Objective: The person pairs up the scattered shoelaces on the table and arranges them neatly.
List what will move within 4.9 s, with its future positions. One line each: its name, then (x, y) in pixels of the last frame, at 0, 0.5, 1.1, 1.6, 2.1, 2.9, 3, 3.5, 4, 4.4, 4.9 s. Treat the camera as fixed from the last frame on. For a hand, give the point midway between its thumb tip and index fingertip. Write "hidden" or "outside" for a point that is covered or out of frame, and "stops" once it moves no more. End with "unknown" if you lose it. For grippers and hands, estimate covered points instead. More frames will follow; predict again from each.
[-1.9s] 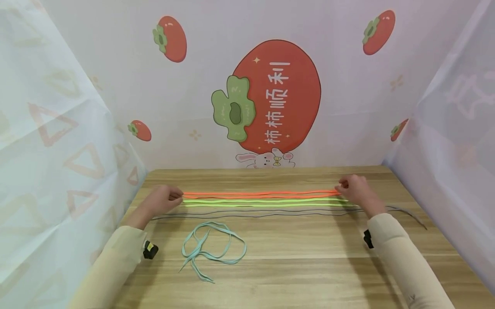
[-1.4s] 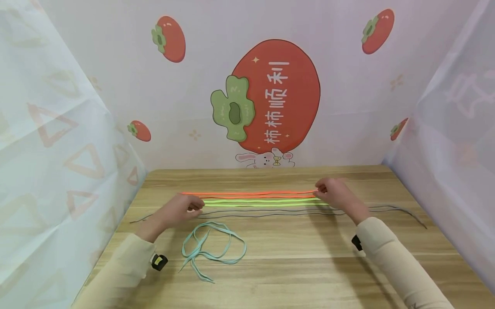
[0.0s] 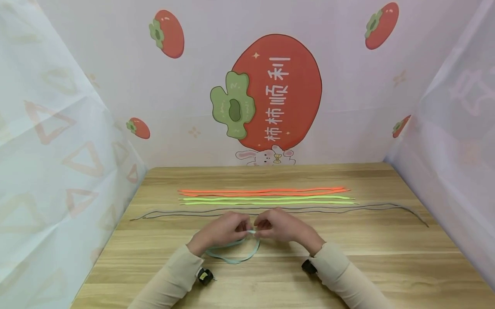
light blue shoelace: (251, 233) (253, 228) (253, 224) (255, 219) (253, 211) (250, 203) (250, 203) (251, 200) (252, 200) (253, 198) (260, 197)
left hand: (246, 235) (249, 232) (240, 229) (231, 222) (218, 214) (186, 204) (183, 203) (173, 201) (168, 200) (166, 200) (170, 195)
right hand: (250, 233) (249, 234) (260, 229) (273, 221) (282, 215) (295, 207) (296, 207) (303, 204) (315, 201) (329, 201) (345, 198)

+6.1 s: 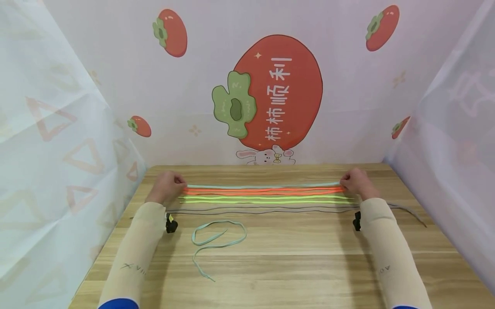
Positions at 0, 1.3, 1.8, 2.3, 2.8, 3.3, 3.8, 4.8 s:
light blue shoelace: (244, 236) (244, 236) (244, 236) (244, 236) (244, 236) (248, 233) (249, 225) (251, 231)
left hand: (181, 187) (175, 188) (189, 203) (210, 218) (223, 224) (232, 225) (240, 224) (244, 233)
right hand: (341, 185) (335, 179) (308, 180) (278, 201) (261, 213) (251, 220) (245, 225) (250, 236)

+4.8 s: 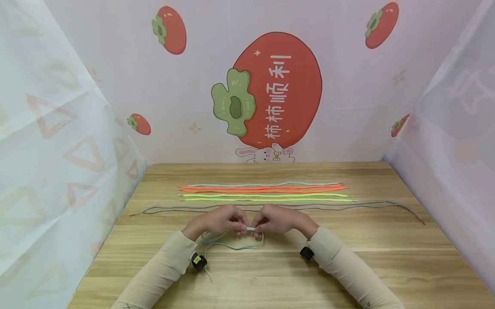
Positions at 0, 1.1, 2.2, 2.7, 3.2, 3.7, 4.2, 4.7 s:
light blue shoelace: (251, 228) (254, 228) (254, 227) (255, 227) (257, 226) (260, 222) (260, 221) (263, 219)
left hand: (243, 231) (234, 231) (214, 229) (204, 231) (201, 231) (196, 229) (186, 228) (177, 228)
right hand: (249, 234) (266, 232) (288, 232) (303, 229) (316, 225) (327, 222) (333, 219) (342, 215)

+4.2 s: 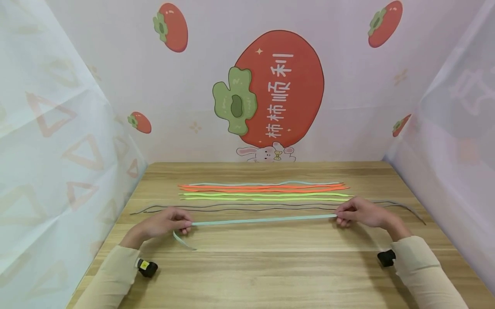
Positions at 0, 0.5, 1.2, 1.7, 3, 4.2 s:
light blue shoelace: (261, 221) (264, 219) (262, 211) (263, 198) (262, 177) (262, 180)
left hand: (187, 228) (178, 227) (164, 218) (169, 202) (177, 178) (180, 178)
right hand: (335, 219) (343, 215) (352, 209) (348, 198) (342, 179) (338, 180)

